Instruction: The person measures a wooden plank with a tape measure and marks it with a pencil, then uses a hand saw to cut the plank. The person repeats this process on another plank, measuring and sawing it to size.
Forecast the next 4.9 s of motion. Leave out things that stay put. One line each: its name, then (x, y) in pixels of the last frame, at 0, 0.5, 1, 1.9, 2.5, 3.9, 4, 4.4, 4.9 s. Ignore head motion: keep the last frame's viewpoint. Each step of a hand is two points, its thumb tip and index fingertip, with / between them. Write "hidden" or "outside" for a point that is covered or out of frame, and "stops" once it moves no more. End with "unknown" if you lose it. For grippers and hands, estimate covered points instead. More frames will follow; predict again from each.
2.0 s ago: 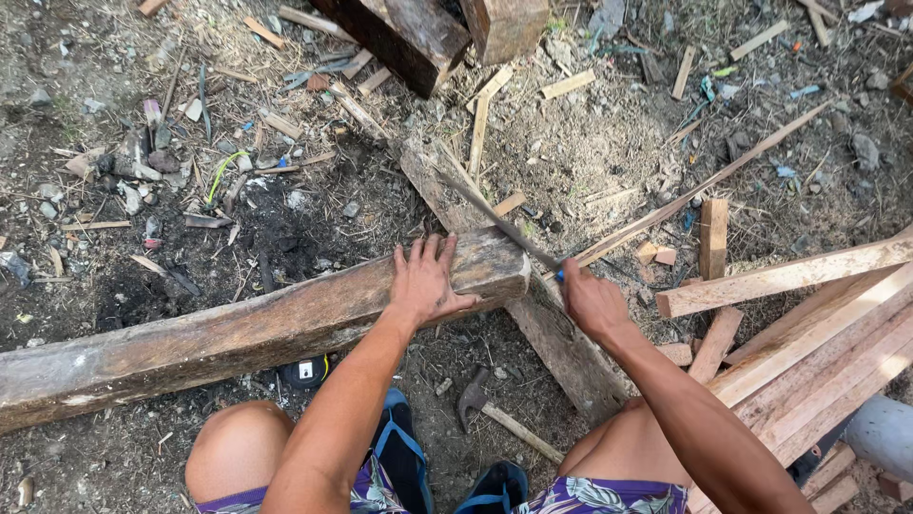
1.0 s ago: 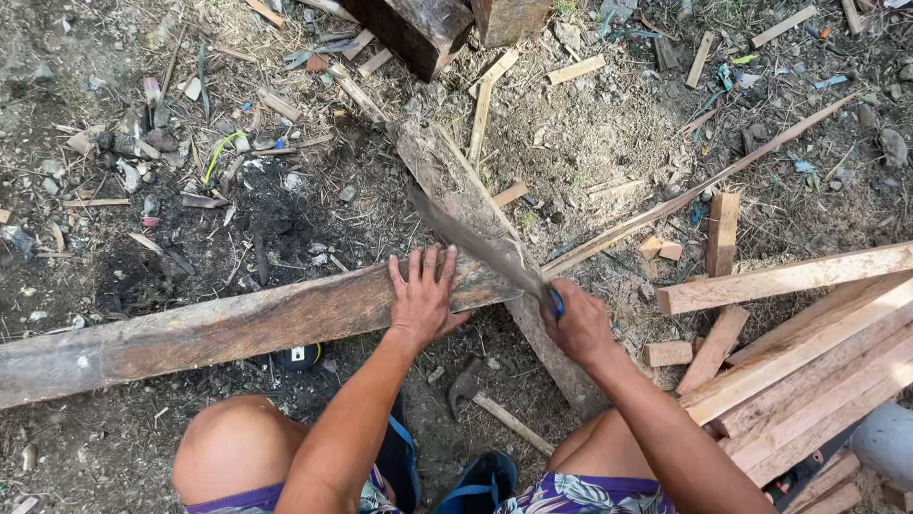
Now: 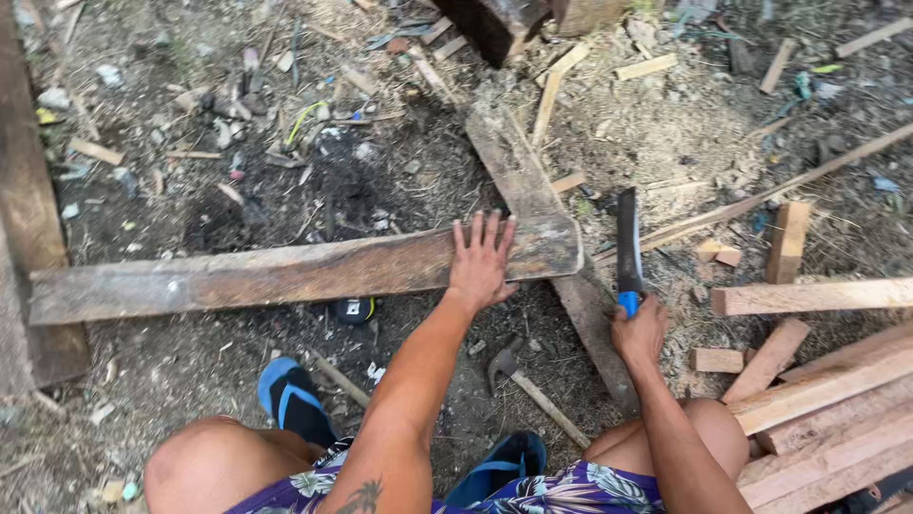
long weathered gray-brown plank: (307, 274) (308, 266) (297, 252) (339, 238) stops
blue-handled machete: (628, 264) (638, 301) stops
black and yellow tape measure: (354, 308) (354, 308) (354, 308) (340, 319) (280, 297) (365, 274) (339, 279) (348, 268) (376, 255)
yellow pencil: hidden hidden hidden (309, 269) hidden (412, 272) (477, 257) (607, 263) (559, 252)
left hand: (515, 289)/(508, 217) (317, 317)/(316, 239) (312, 289)/(336, 222) (337, 331)/(355, 287) (295, 269)/(308, 271) (380, 280)/(399, 244) (363, 274)/(385, 247) (386, 248)/(388, 243) (405, 229)/(407, 220)
right hand: (621, 304)/(651, 286) (391, 315)/(366, 253) (400, 284)/(369, 225) (384, 286)/(381, 283) (324, 287)/(325, 280) (398, 270)/(410, 262) (464, 260)/(471, 257) (601, 241)/(597, 249) (612, 225)/(594, 229)

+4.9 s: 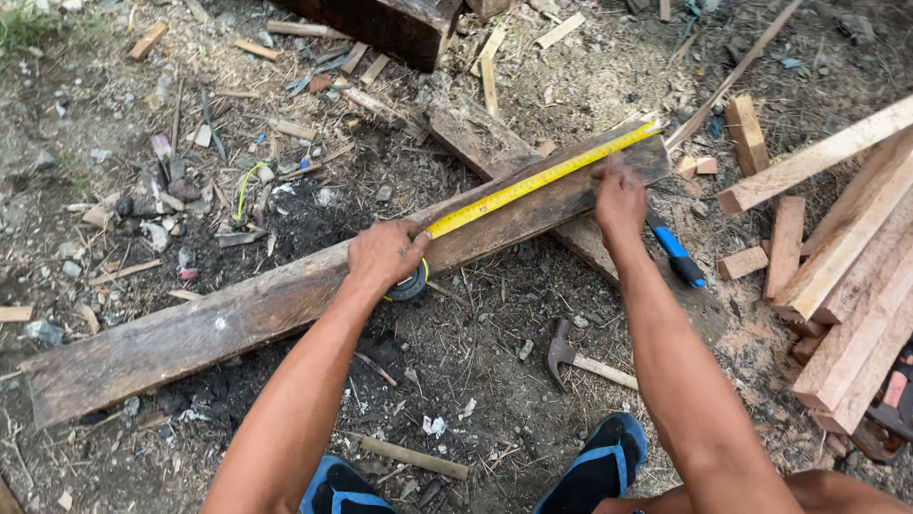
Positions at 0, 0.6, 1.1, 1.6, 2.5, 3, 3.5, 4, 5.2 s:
black and yellow tape measure: (407, 280) (387, 282) (387, 285) (387, 285) (249, 341) (264, 338) (268, 332) (238, 321) (337, 412)
yellow pencil: (588, 195) (531, 203) (517, 211) (522, 217) (347, 289) (280, 307) (284, 310) (294, 313) (420, 394)
left hand: (426, 240)/(419, 234) (396, 242)/(382, 236) (398, 243)/(383, 239) (397, 245)/(385, 237) (255, 303)/(234, 299) (255, 301)/(240, 297) (262, 292)/(245, 290) (256, 280)/(249, 271) (364, 385)/(334, 392)
right hand: (612, 158)/(594, 172) (509, 199)/(507, 208) (509, 211)/(518, 208) (517, 217)/(523, 216) (342, 287)/(340, 281) (282, 305)/(288, 301) (287, 304)/(296, 303) (293, 307)/(304, 303) (396, 313)/(408, 312)

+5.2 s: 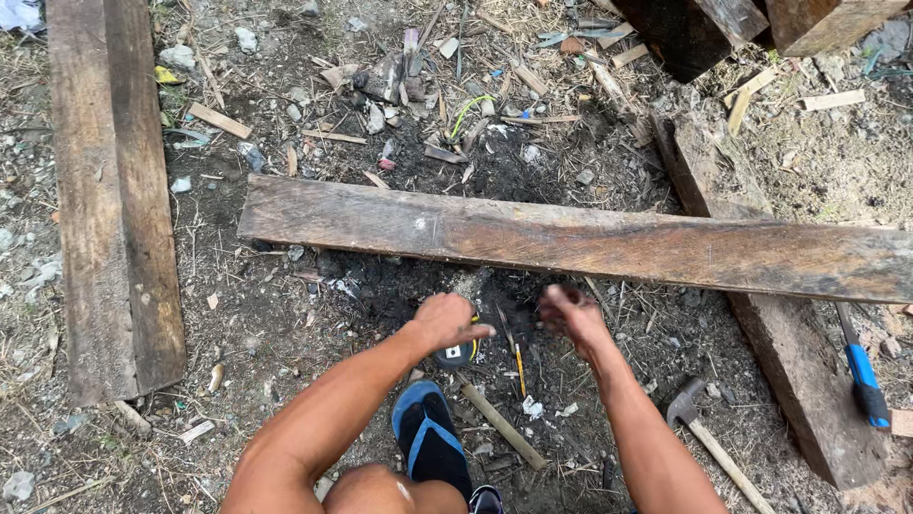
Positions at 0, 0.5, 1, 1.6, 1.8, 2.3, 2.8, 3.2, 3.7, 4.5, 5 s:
long weathered gray-brown plank: (592, 244) (594, 251) (510, 199) (284, 86) stops
orange-brown wooden plank: (830, 23) (830, 23) (830, 23) (830, 23) (830, 23) (830, 23) outside outside (634, 50) (594, 217) (526, 276)
left hand: (493, 336)/(458, 328) (441, 286)/(470, 198) (395, 332)/(355, 275) (399, 163)/(382, 141) (473, 136)/(470, 116) (674, 134)/(674, 118) (722, 114)/(699, 114) (654, 76)/(611, 77) (499, 187)/(492, 168) (414, 163)/(416, 110) (527, 312)/(567, 240)
right hand: (549, 287)/(546, 291) (604, 253)/(589, 256) (511, 208)/(510, 199) (492, 125)/(501, 109) (566, 128)/(578, 110) (696, 98)/(746, 61) (756, 70)/(823, 50) (692, 79)/(709, 88) (671, 77)/(664, 103) (579, 251)/(572, 254) (566, 321)/(565, 315)

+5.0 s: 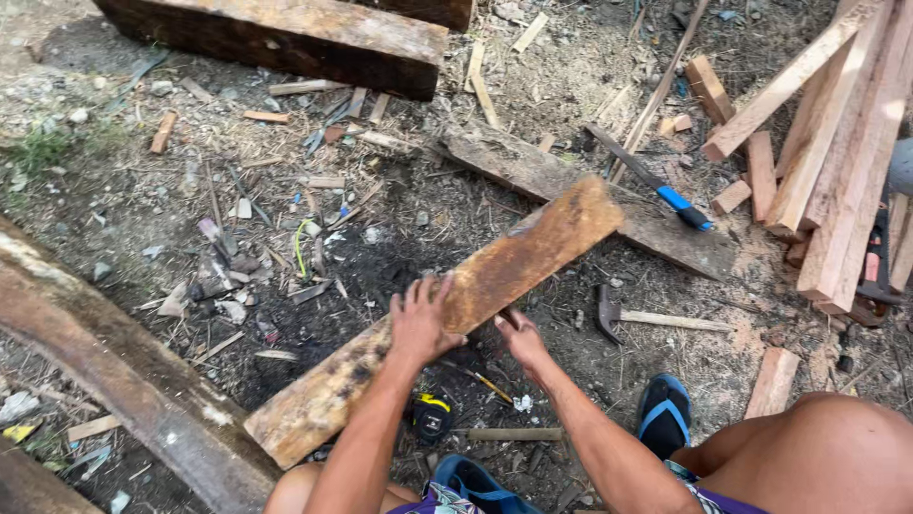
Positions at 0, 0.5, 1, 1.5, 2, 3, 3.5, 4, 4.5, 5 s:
orange-brown wooden plank: (442, 314) (454, 297) (446, 297) (425, 297) (429, 298) (417, 283) (421, 288) (424, 300) (419, 294) (421, 283)
blue-handled machete: (649, 177) (649, 177) (647, 170) (580, 159) (587, 179) (568, 93) (512, 168) (529, 207) (560, 205) (560, 145)
left hand: (463, 344)/(448, 272) (590, 275)/(570, 216) (568, 258)/(538, 197) (570, 237)/(516, 184) (573, 235)/(518, 183) (552, 241)/(504, 180) (552, 229)/(509, 177) (557, 244)/(511, 183) (546, 220)/(513, 177) (553, 246)/(511, 187)
right hand: (497, 318)/(494, 312) (607, 246)/(607, 248) (660, 201)/(664, 197) (666, 205)/(666, 183) (649, 201)/(654, 205) (671, 161)/(685, 128) (647, 178)/(635, 157) (641, 174)/(640, 161) (632, 174)/(630, 169) (628, 161)/(628, 165)

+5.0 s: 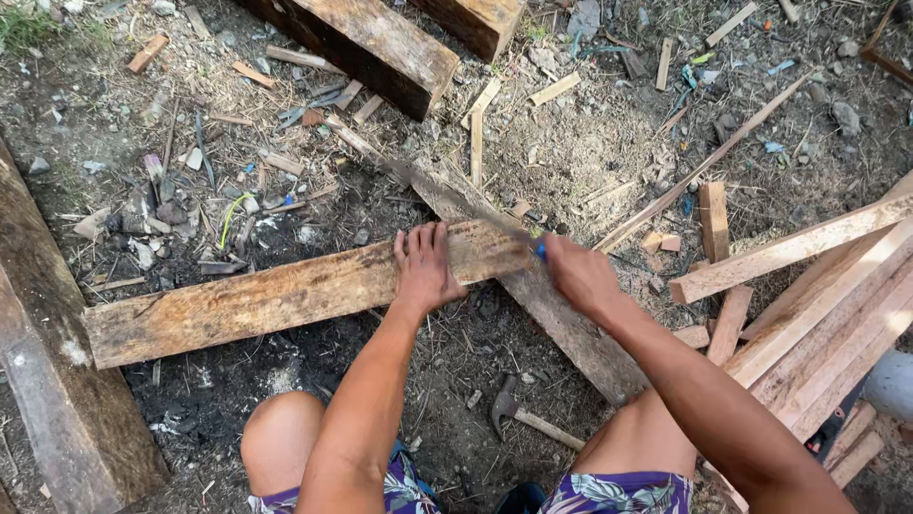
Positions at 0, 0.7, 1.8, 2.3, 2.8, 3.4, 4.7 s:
orange-brown wooden plank: (311, 291) (311, 294) (316, 292) (321, 291) (309, 306) (294, 307) (292, 317)
blue-handled machete: (485, 211) (465, 187) (483, 193) (515, 226) (533, 202) (472, 275) (496, 238)
right hand: (549, 254)/(549, 257) (540, 254)/(547, 239) (542, 237)/(555, 230) (557, 261)/(569, 255) (557, 278)/(573, 260) (536, 296)/(539, 299) (549, 286)/(556, 288)

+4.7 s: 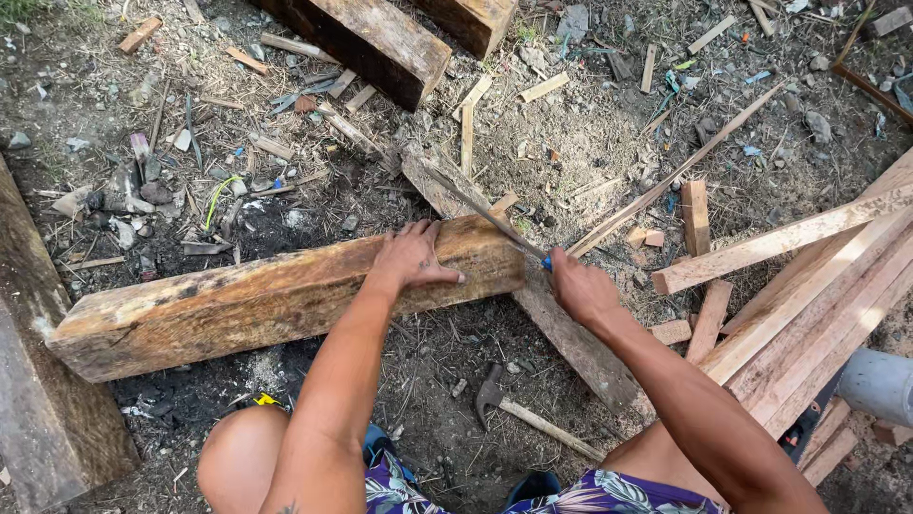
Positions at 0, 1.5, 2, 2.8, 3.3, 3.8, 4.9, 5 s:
orange-brown wooden plank: (292, 297) (299, 298) (296, 299) (306, 301) (310, 307) (307, 317) (329, 274) (326, 266)
blue-handled machete: (499, 223) (478, 200) (459, 189) (502, 208) (520, 224) (517, 236) (470, 166) (467, 148)
left hand: (462, 287)/(434, 226) (463, 297)/(437, 227) (462, 297)/(436, 228) (461, 311)/(439, 239) (462, 312)/(440, 242) (461, 311)/(444, 243) (339, 315)/(357, 240) (342, 307)/(360, 232)
right hand: (550, 271)/(558, 273) (540, 270)/(546, 259) (535, 264)/(536, 244) (547, 261)/(554, 245) (560, 268)/(570, 257) (551, 275)/(559, 263) (509, 223)/(519, 215) (512, 222)/(528, 210)

